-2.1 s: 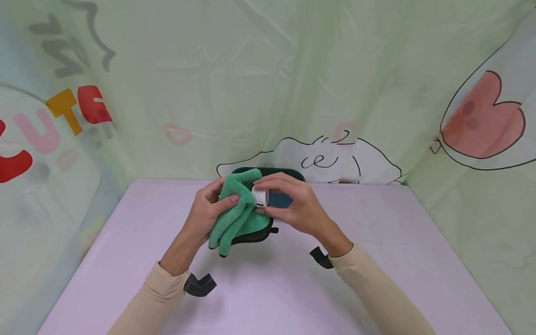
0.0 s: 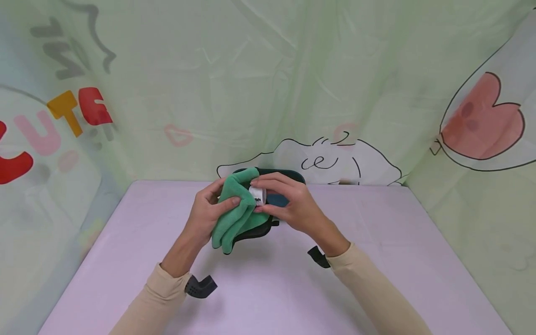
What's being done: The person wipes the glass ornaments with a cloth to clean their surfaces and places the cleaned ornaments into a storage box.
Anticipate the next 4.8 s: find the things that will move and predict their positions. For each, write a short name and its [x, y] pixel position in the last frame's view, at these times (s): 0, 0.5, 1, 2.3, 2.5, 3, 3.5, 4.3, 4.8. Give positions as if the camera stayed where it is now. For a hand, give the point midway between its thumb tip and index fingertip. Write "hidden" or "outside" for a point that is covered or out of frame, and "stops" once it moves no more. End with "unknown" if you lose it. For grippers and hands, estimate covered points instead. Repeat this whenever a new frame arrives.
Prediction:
green cleaning cloth: [238, 211] [239, 213] [238, 213] [238, 208] [240, 208] [240, 211] [239, 213] [246, 217] [248, 216]
right hand: [267, 199] [270, 198] [271, 197] [273, 192] [271, 192] [272, 197] [272, 199] [275, 191] [270, 190]

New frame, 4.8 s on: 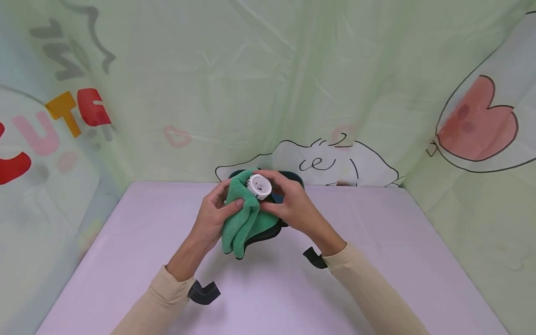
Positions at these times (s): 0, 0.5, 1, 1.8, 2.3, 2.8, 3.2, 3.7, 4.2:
green cleaning cloth: [246, 217] [244, 214] [240, 211] [235, 205] [239, 206] [240, 211] [242, 212] [237, 211] [235, 208]
left hand: [257, 191] [254, 189] [249, 186] [244, 182] [251, 190] [251, 193] [250, 189] [245, 185] [246, 183]

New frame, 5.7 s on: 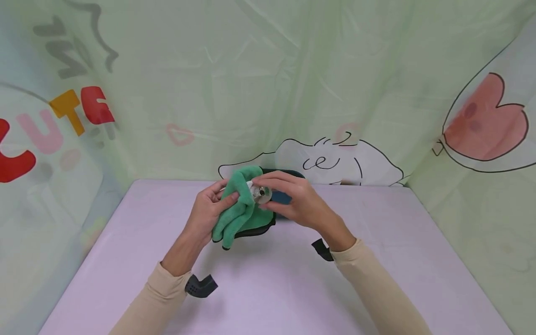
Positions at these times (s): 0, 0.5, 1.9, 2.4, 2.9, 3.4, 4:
green cleaning cloth: [240, 209] [244, 219] [204, 234] [194, 237] stops
small glass snow globe with white base: [260, 194] [263, 187] [274, 185] [276, 189] stops
left hand: [251, 186] [253, 195] [215, 211] [206, 214] [205, 217] [208, 217] [210, 219]
right hand: [272, 196] [277, 186] [285, 182] [287, 185] [286, 188] [288, 182] [293, 187]

